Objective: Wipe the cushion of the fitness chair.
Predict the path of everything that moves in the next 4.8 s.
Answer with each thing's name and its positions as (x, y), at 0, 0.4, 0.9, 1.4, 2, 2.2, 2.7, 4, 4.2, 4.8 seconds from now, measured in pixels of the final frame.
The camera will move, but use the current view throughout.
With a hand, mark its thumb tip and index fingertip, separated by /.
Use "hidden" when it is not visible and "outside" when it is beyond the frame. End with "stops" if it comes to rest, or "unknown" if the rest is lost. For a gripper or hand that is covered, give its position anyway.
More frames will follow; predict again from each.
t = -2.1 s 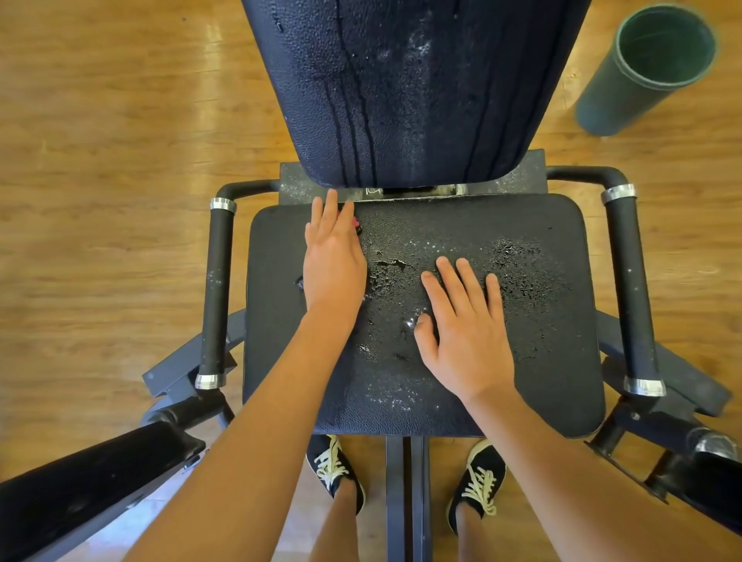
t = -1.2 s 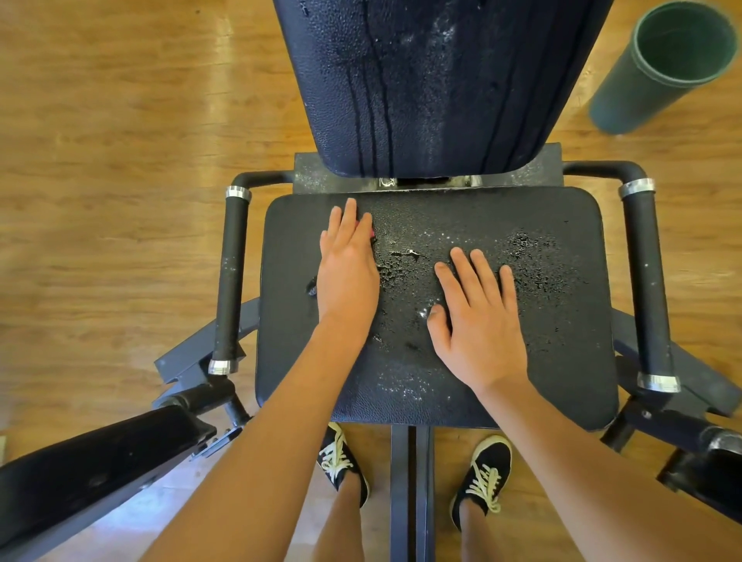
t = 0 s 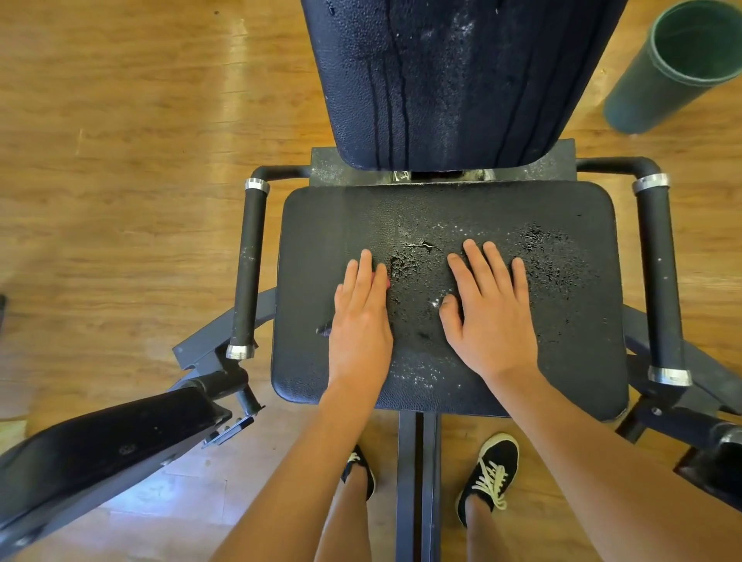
pink cleaning cloth: (387, 283) (383, 297) (386, 293) (383, 306) (389, 346) (388, 347) (386, 344) (394, 189) (395, 193) (386, 213)
left hand: (376, 301)/(375, 267) (372, 310)/(372, 279) (371, 313)/(374, 280) (371, 319)/(371, 288) (388, 363)/(381, 329) (384, 362)/(379, 325) (377, 354)/(381, 327) (380, 201)/(388, 182) (379, 208)/(385, 189) (373, 223)/(366, 194)
right hand: (454, 292)/(460, 254) (453, 292)/(460, 255) (454, 291)/(460, 254) (453, 291)/(460, 254) (453, 292)/(459, 256) (453, 293)/(458, 257) (491, 315)/(495, 273) stops

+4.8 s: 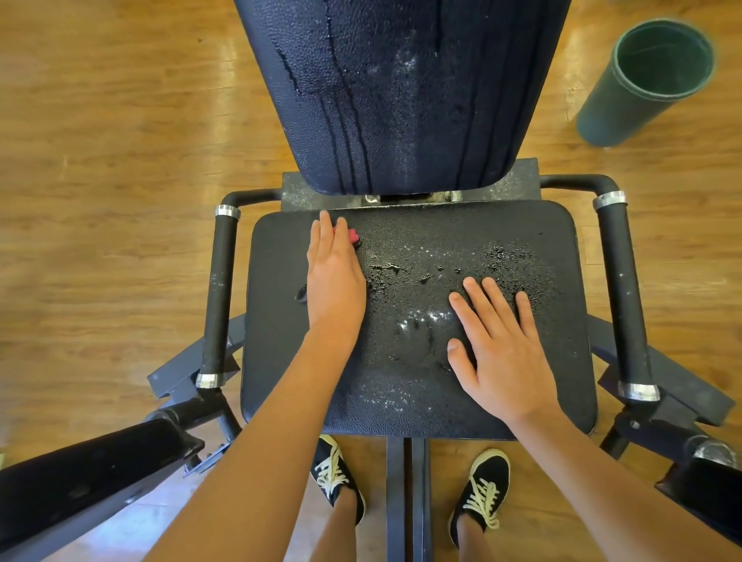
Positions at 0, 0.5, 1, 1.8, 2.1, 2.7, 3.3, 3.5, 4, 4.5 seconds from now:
pink cleaning cloth: (354, 236) (359, 253) (357, 248) (361, 298) (359, 261) (358, 316) (364, 322) (365, 343) (367, 320) (369, 357)
left hand: (341, 247)/(333, 218) (347, 267)/(346, 238) (343, 260)/(335, 229) (348, 318)/(348, 287) (346, 274)/(346, 246) (347, 331)/(347, 302) (351, 343)/(355, 311) (352, 368)/(353, 334) (353, 333)/(356, 304) (356, 367)/(358, 339)

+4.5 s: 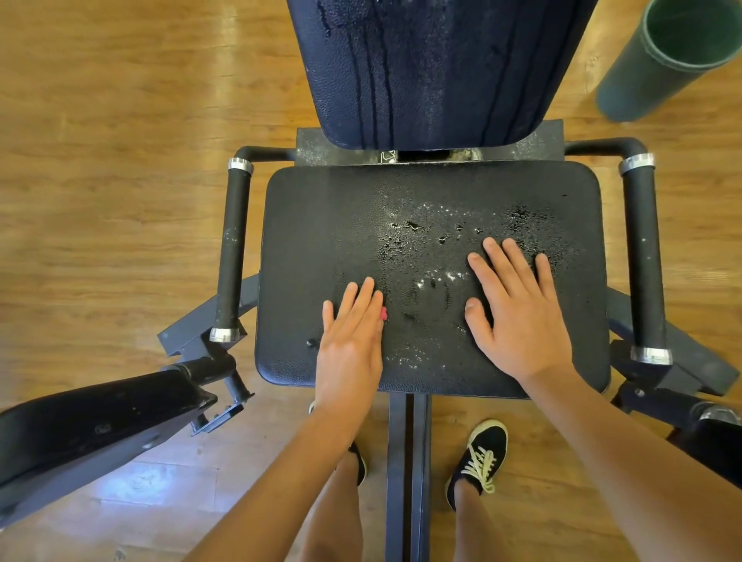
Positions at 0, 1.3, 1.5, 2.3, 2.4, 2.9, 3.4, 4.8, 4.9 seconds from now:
pink cleaning cloth: (384, 314) (387, 166) (392, 169) (389, 182) (389, 187) (392, 226) (390, 242) (379, 303) (382, 310)
left hand: (370, 324)/(373, 296) (374, 175)/(377, 163) (382, 174)/(381, 161) (375, 192)/(373, 168) (377, 198)/(378, 180) (375, 240)/(380, 212) (374, 257)/(382, 233) (392, 299)/(390, 261) (395, 306)/(385, 261)

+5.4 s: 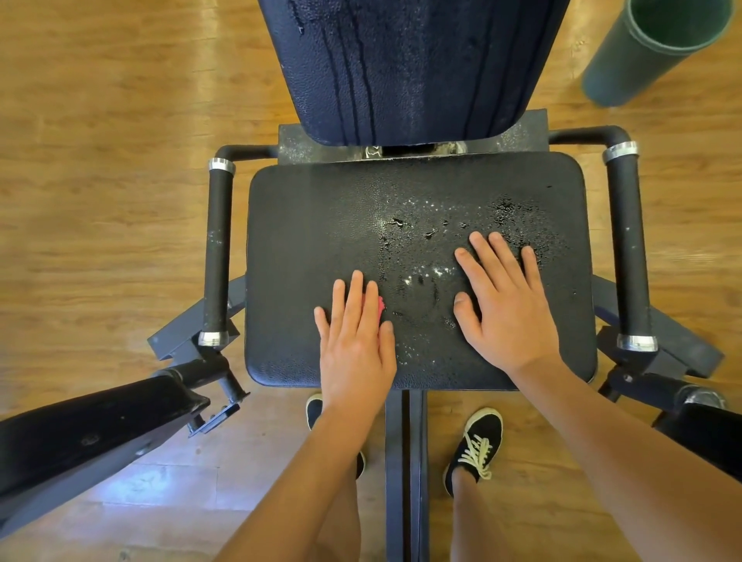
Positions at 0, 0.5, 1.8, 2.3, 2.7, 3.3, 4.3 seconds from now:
pink cleaning cloth: (380, 305) (385, 286) (374, 174) (379, 171) (379, 229) (383, 211) (384, 277)
left hand: (379, 320)/(369, 286) (374, 303)/(368, 270) (359, 179)/(349, 159) (367, 192)/(363, 161) (368, 251)/(359, 214) (370, 233)/(364, 197) (370, 302)/(369, 268)

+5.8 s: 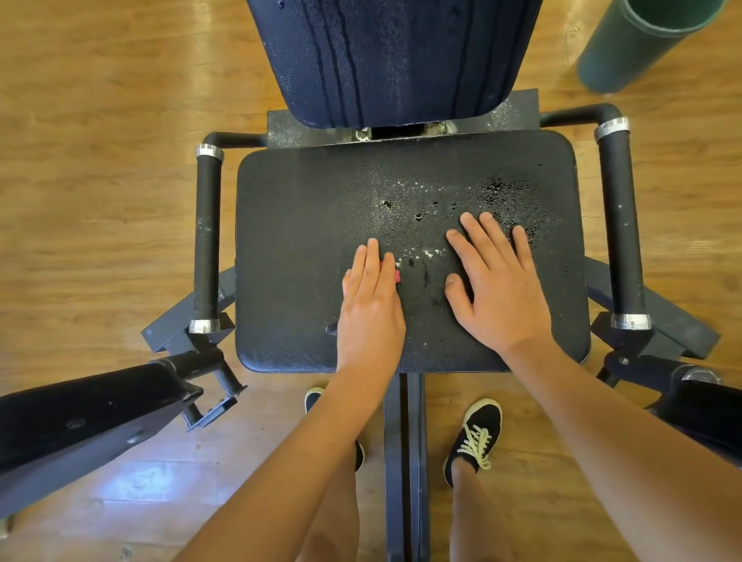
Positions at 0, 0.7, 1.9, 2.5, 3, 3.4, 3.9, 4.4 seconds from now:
pink cleaning cloth: (398, 276) (384, 253) (383, 166) (387, 174) (391, 211) (391, 214) (393, 223) (392, 227)
left hand: (383, 291)/(382, 259) (370, 271)/(367, 238) (376, 190)/(372, 154) (375, 188)/(362, 148) (381, 237)/(372, 193) (380, 230)/(369, 188) (383, 250)/(378, 212) (383, 236)/(369, 201)

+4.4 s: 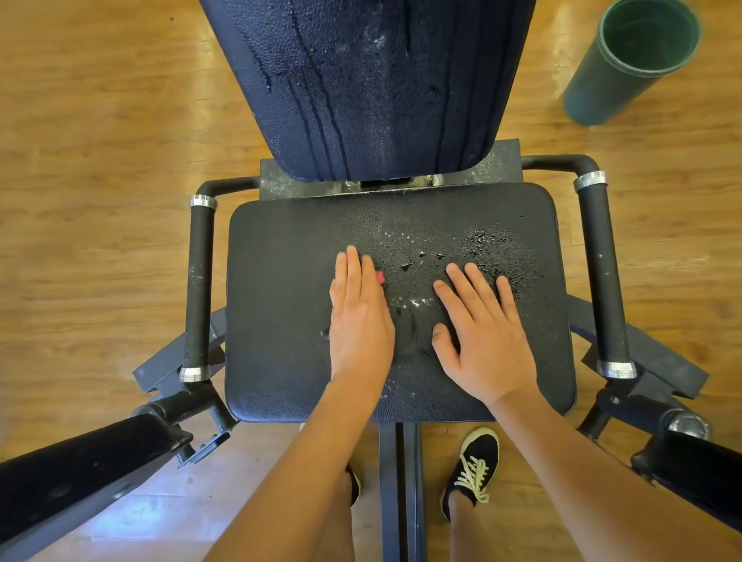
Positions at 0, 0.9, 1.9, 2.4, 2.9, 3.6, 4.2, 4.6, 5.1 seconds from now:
pink cleaning cloth: (380, 277) (381, 300) (385, 317) (386, 329) (393, 362) (381, 235) (383, 205) (384, 232) (389, 241)
left hand: (371, 287)/(357, 252) (369, 313)/(355, 275) (373, 331)/(364, 294) (371, 353)/(369, 316) (382, 384)/(375, 343) (366, 242)/(358, 218) (384, 214)/(363, 188) (398, 235)/(375, 194) (389, 266)/(375, 219)

